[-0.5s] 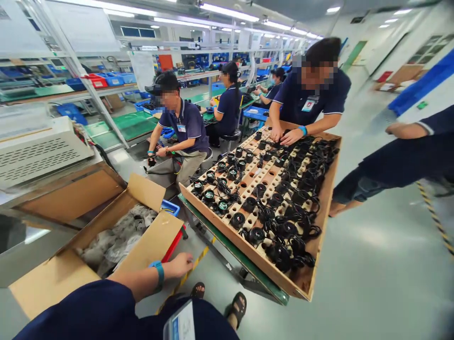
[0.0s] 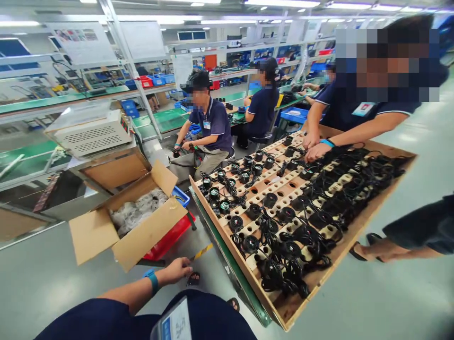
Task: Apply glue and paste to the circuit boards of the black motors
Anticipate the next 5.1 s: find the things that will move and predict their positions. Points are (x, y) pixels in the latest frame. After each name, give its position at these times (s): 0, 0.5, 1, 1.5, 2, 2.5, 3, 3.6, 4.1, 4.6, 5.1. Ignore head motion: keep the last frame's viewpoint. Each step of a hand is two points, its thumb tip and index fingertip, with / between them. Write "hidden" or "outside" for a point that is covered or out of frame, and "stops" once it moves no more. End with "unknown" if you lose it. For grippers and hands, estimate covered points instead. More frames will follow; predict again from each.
round black ribbed cap: hidden hidden hidden hidden hidden hidden (227, 213) (242, 251) outside outside outside
left hand: (195, 271)/(191, 269) (174, 250)/(175, 247) (178, 210)/(181, 210) (181, 204)/(184, 206) (177, 209)/(179, 211) (178, 208)/(181, 211) (185, 207)/(189, 210) (240, 259)/(248, 252) outside outside/(317, 319) outside/(341, 310)

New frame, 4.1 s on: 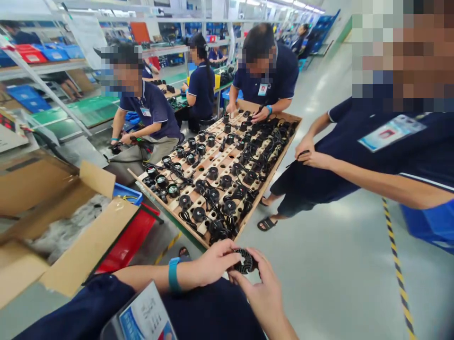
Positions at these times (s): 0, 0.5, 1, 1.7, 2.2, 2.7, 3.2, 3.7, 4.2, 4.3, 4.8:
round black ribbed cap: (243, 262) (245, 252) (267, 259) (236, 202) (215, 210) (196, 217) (189, 221) hidden hidden hidden hidden
small white glue bottle: hidden hidden hidden hidden (220, 157) (219, 157) (216, 150) (233, 167) (235, 175) (234, 178) (222, 190)
left hand: (245, 259)/(241, 257) (248, 254)/(239, 243) (275, 252)/(255, 231) (234, 189)/(234, 192) (198, 176)/(193, 182) (190, 204)/(190, 211) (188, 211)/(185, 211) (194, 176)/(196, 176) (192, 181)/(188, 182) (189, 177)/(185, 180) (170, 187)/(169, 190)
right hand: (237, 267)/(246, 251) (243, 262)/(244, 240) (270, 270)/(250, 252) (237, 213)/(223, 199) (221, 153)/(219, 153) (220, 157)/(219, 156) (217, 151)/(216, 153) (234, 167)/(234, 169) (236, 173)/(235, 177) (235, 176)/(234, 180) (222, 189)/(221, 192)

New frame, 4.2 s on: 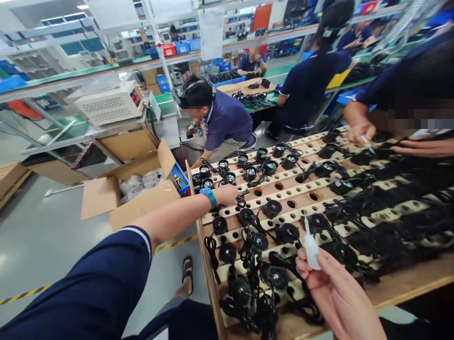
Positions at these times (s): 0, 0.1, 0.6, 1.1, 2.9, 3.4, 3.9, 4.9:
small white glue bottle: (311, 250) (308, 257) (272, 260) (283, 279) outside (314, 309) (323, 267) (235, 184)
left hand: (237, 204)/(232, 202) (235, 197)/(229, 199) (209, 198)/(207, 201) unknown
right hand: (317, 253)/(308, 250) (312, 259)/(305, 256) (273, 260)/(270, 259) (286, 281)/(281, 275) outside unknown

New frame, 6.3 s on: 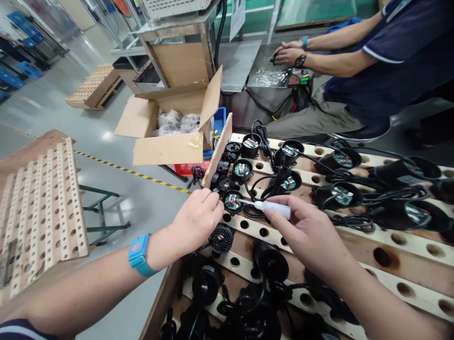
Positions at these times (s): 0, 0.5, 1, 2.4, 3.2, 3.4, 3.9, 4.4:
small white glue bottle: (275, 210) (268, 207) (264, 206) (261, 208) (271, 197) (256, 193) (243, 191) (246, 191)
right hand: (265, 207)/(265, 204) (259, 206)/(259, 203) (255, 206)/(255, 203) (254, 209)/(251, 205) (257, 200)/(266, 196) (247, 198)/(251, 195) (240, 191)/(242, 189) (243, 194)/(243, 190)

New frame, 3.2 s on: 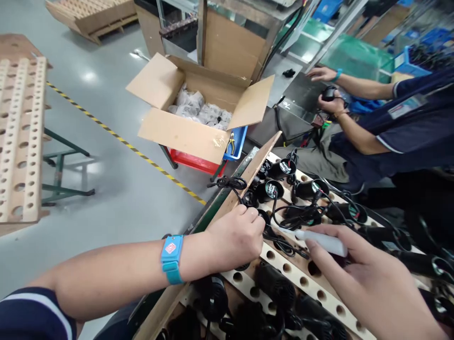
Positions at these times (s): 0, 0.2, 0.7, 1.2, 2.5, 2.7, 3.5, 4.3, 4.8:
small white glue bottle: (323, 243) (309, 234) (288, 223) (291, 224) (280, 220) (278, 221) (412, 287) outside (387, 328)
left hand: (257, 234)/(249, 239) (257, 234)/(251, 238) (255, 232)/(251, 238) (255, 233)/(250, 237) (255, 231)/(247, 236) (255, 231)/(248, 235) (275, 244)/(272, 240) (265, 259)/(272, 263) (268, 252)/(273, 259)
right hand: (310, 241)/(310, 236) (296, 234)/(297, 231) (285, 222)/(284, 219) (290, 227)/(287, 222) (284, 223)/(285, 226) (283, 224)/(284, 225) outside/(443, 293) outside (389, 330)/(388, 324)

